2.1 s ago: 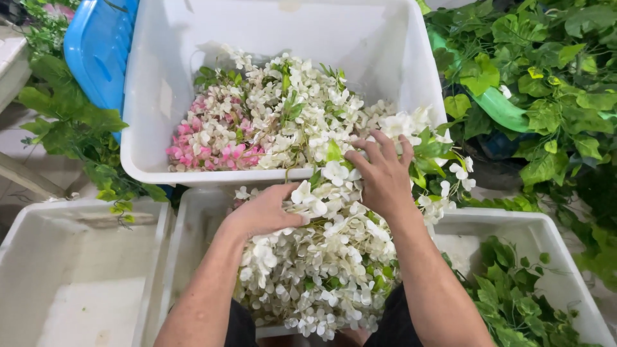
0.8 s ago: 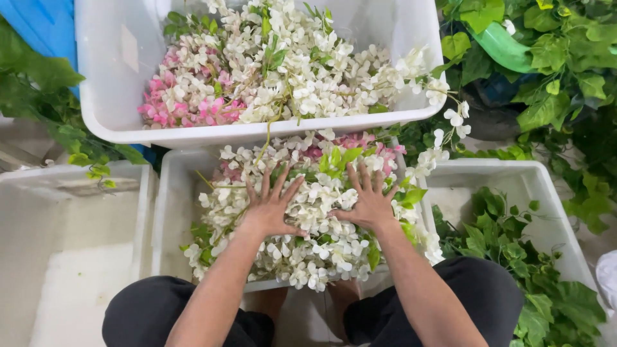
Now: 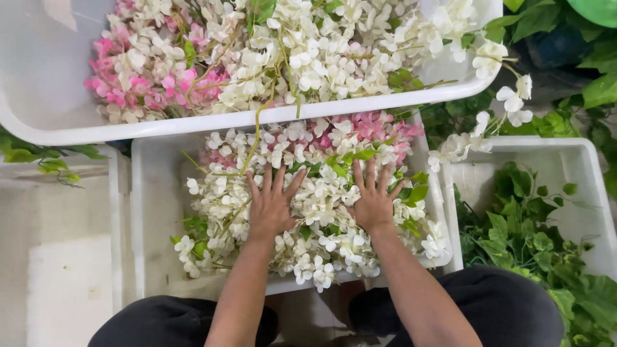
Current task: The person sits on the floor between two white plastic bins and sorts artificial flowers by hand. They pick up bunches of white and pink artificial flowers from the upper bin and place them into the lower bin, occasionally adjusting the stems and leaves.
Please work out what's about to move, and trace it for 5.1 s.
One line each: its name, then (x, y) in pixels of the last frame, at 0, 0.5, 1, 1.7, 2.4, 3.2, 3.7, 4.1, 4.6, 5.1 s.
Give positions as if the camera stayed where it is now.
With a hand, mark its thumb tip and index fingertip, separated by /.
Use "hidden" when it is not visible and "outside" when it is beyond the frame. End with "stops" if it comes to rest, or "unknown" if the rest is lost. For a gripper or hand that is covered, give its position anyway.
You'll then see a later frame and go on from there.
white flower spray with long green stem: hidden hidden hidden hidden (284, 43) outside outside (398, 31) (365, 16) (366, 49)
left hand: (296, 220)/(305, 171) (306, 218)/(304, 169) (310, 241)/(300, 180) (313, 159)/(297, 51) (281, 128)/(276, 98) (256, 88)/(263, 87) (262, 125)/(274, 112) (300, 170)/(305, 145) (255, 121)/(284, 122) (227, 127)/(232, 149)
right hand: (349, 204)/(354, 160) (350, 203)/(354, 159) (335, 210)/(363, 158) (369, 134)/(386, 65) (279, 100)/(284, 120) (293, 133)/(293, 104) (292, 106)/(296, 108) (332, 82)/(324, 79) (353, 63)/(398, 27) (396, 53)/(442, 4)

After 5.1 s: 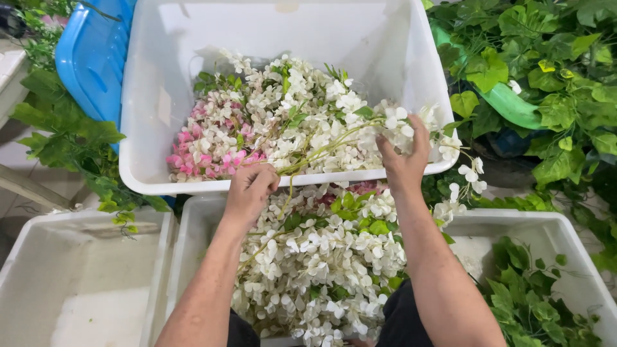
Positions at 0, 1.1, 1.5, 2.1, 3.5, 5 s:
white flower spray with long green stem: (362, 135) (353, 123) (352, 126) (357, 124) (327, 187) (329, 240)
left hand: (274, 178)/(276, 192) (269, 166)/(273, 181) (271, 164)/(279, 179) (313, 189)/(298, 175) (309, 218)/(313, 194) (292, 241)/(283, 210)
right hand: (381, 138)/(404, 113) (387, 137)/(377, 127) (343, 174)/(336, 140) (311, 210)/(300, 167) (354, 173)/(348, 157) (347, 243)/(366, 200)

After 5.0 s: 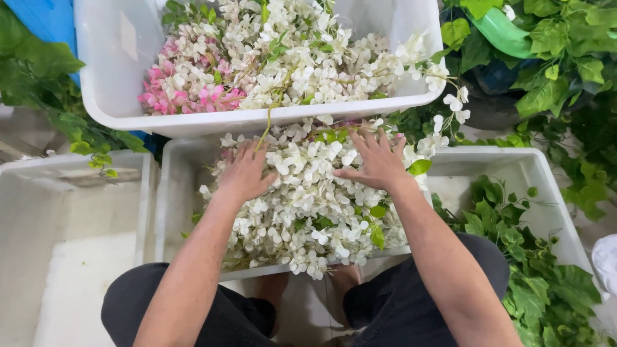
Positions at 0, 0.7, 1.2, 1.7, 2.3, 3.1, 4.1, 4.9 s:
white flower spray with long green stem: (313, 172) (317, 180) (318, 177) (319, 175) (326, 165) hidden hidden hidden
white flower spray with leafy tip: hidden hidden hidden hidden hidden hidden (300, 50) (299, 31)
left hand: (277, 175)/(267, 146) (306, 201)/(295, 164) (293, 194)/(296, 160) (295, 194)/(295, 160) (326, 191)/(314, 128) (291, 105)/(282, 81) (287, 89)/(293, 90) (287, 82)/(285, 83)
right hand: (331, 173)/(350, 133) (331, 193)/(341, 153) (335, 192)/(341, 151) (337, 190)/(341, 150) (329, 160)/(350, 125) (318, 95)/(323, 75) (302, 91)/(302, 78) (286, 122)/(286, 96)

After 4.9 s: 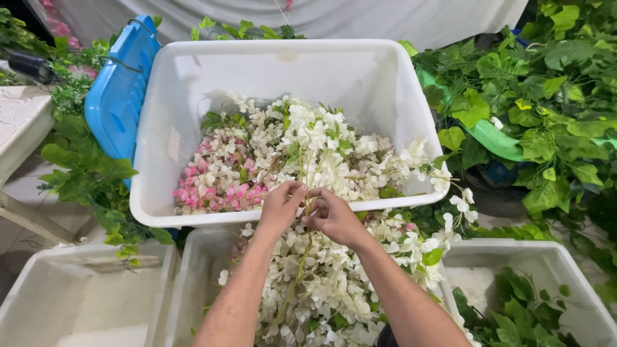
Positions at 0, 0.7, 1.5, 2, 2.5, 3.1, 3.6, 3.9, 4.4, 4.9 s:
white flower spray with leafy tip: (318, 149) (342, 150) (339, 154) (349, 160) (340, 169) (331, 175) (332, 168) (316, 159) (330, 173) (352, 177)
left hand: (306, 189)/(305, 188) (294, 191)/(305, 196) (277, 177)/(279, 196) (304, 198)/(295, 216) (318, 218)/(309, 215) (317, 206)/(308, 219) (301, 197)/(294, 215) (294, 184)/(299, 192) (309, 201)/(311, 180) (327, 230)/(322, 188)
right hand: (304, 224)/(305, 200) (331, 185)/(337, 170) (370, 175)/(387, 162) (353, 180)/(378, 159) (335, 189)/(338, 174) (334, 204)/(329, 171) (337, 204)/(338, 197) (326, 187)/(319, 201) (302, 197)/(337, 206) (341, 184)/(330, 176)

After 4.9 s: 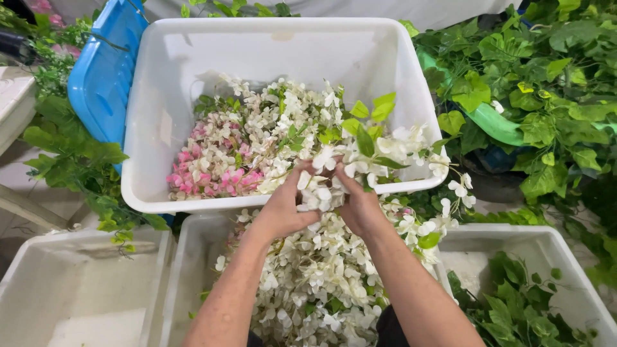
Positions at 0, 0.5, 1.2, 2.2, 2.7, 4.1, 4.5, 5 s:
white flower spray with leafy tip: (349, 162) (358, 168) (350, 142) (335, 185) (328, 229) (327, 251) stops
left hand: (324, 217)/(318, 173) (308, 207)/(306, 191) (286, 182)/(287, 176) (295, 223)/(295, 205) (280, 237)/(277, 224) (314, 254)/(301, 231) stops
right hand: (338, 169)/(327, 161) (396, 147)/(371, 153) (321, 202)/(323, 189) (358, 198)/(361, 184) (365, 223)/(367, 201) (347, 256)/(348, 232) stops

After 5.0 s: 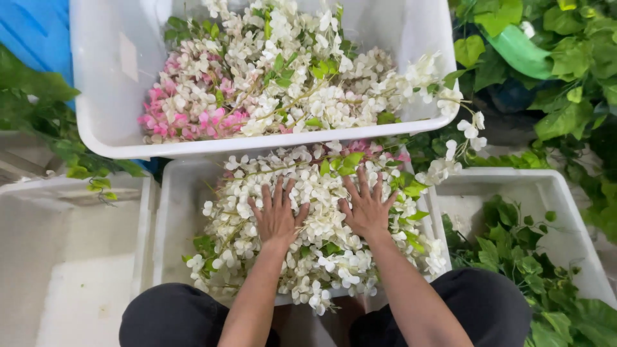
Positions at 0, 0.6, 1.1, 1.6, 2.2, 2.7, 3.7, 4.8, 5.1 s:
trailing white flower sprig with dark leaves: (439, 92) (439, 92) (439, 92) (439, 92) (431, 91) (371, 104) (332, 105) (270, 113) (224, 107)
left hand: (307, 203)/(290, 180) (328, 154)/(317, 109) (329, 152)/(323, 123) (324, 131)/(315, 127) (324, 130)/(315, 126) (304, 118)/(296, 83) (307, 148)/(316, 140) (316, 123)/(296, 100) (285, 109)/(296, 112)
right hand: (342, 198)/(345, 174) (345, 155)/(350, 120) (327, 151)/(327, 115) (356, 98)/(371, 84) (410, 79)/(417, 66) (326, 123)/(322, 114) (353, 116)/(370, 90) (316, 116)/(317, 113) (300, 134)/(299, 102)

